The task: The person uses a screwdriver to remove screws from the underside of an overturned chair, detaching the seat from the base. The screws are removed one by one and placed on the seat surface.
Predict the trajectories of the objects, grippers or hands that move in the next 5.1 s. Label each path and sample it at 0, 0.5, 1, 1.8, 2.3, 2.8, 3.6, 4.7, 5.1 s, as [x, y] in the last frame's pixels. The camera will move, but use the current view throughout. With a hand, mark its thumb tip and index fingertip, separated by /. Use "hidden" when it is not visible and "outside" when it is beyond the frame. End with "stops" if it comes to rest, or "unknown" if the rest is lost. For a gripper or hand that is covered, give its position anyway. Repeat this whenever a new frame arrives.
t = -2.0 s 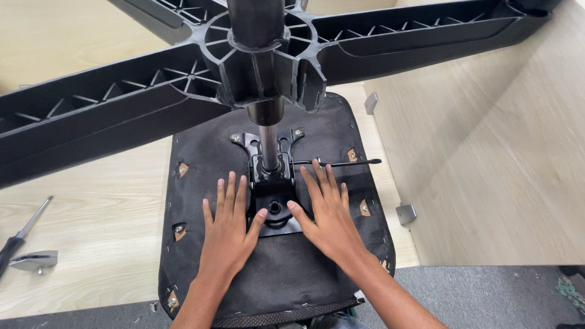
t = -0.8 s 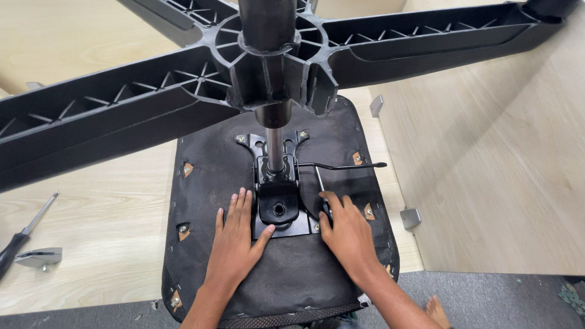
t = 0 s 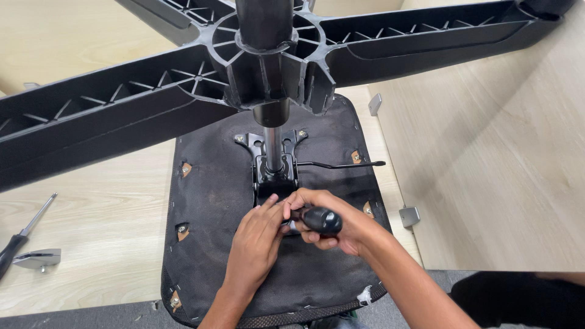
black-handled screwdriver: [317, 218] [335, 177] [350, 189] [370, 195] [368, 192] [377, 190] [364, 192] [332, 205] [334, 205]
left hand: [284, 227]/[283, 204] [304, 219]/[302, 206] [312, 244]/[311, 232] [311, 235]/[310, 226] [314, 234]/[309, 226] [321, 232]/[321, 225] [324, 230]/[317, 229] [324, 228]/[321, 221] [324, 229]/[319, 222]
right hand: [295, 200]/[290, 214] [315, 178]/[305, 192] [339, 184]/[333, 201] [364, 187]/[353, 198] [359, 186]/[347, 197] [369, 186]/[356, 195] [346, 194]/[340, 199] [348, 182]/[332, 184] [342, 190]/[328, 202]

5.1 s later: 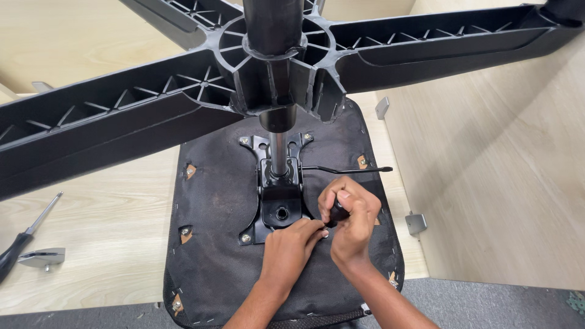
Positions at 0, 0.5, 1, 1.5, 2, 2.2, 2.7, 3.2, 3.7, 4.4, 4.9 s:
black-handled screwdriver: [337, 210] [326, 204] [318, 204] [322, 201] [323, 208] [324, 205] [339, 200] [338, 209] [331, 203] [336, 198] [335, 199]
left hand: [326, 233]/[322, 225] [285, 233]/[262, 205] [292, 235]/[252, 192] stops
right hand: [346, 195]/[331, 207] [337, 171]/[331, 175] [321, 168]/[311, 194] [335, 173]/[315, 189] [333, 172]/[323, 189] [339, 171]/[316, 181] [337, 177]/[345, 182] [336, 193]/[343, 194] [350, 186]/[338, 180] [333, 184]/[342, 177] [336, 186]/[343, 177]

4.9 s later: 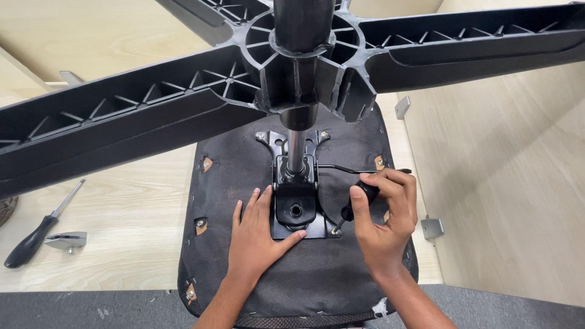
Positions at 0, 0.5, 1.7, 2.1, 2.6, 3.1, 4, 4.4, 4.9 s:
right hand: [356, 189]/[364, 180] [353, 188]/[360, 174] [362, 199]/[359, 174] [360, 197]/[357, 167] [364, 197]/[362, 176] [364, 200]/[361, 179] [361, 196]/[358, 175] [364, 194]/[363, 174] [365, 192]/[365, 167]

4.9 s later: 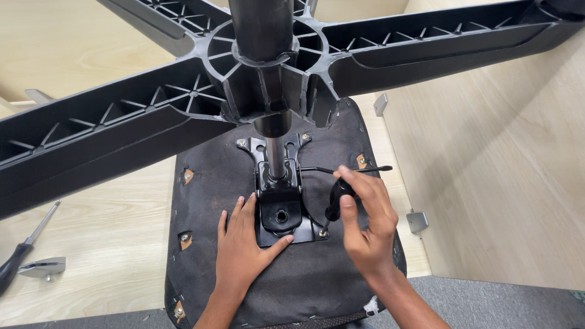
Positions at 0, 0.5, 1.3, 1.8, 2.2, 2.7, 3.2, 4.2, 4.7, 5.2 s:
right hand: [342, 196]/[341, 171] [335, 199]/[335, 173] [332, 205]/[335, 182] [339, 202]/[340, 174] [341, 199]/[341, 174] [343, 198]/[340, 173] [328, 203]/[331, 183] [322, 199]/[325, 189] [329, 196]/[331, 185] [335, 189]/[338, 176]

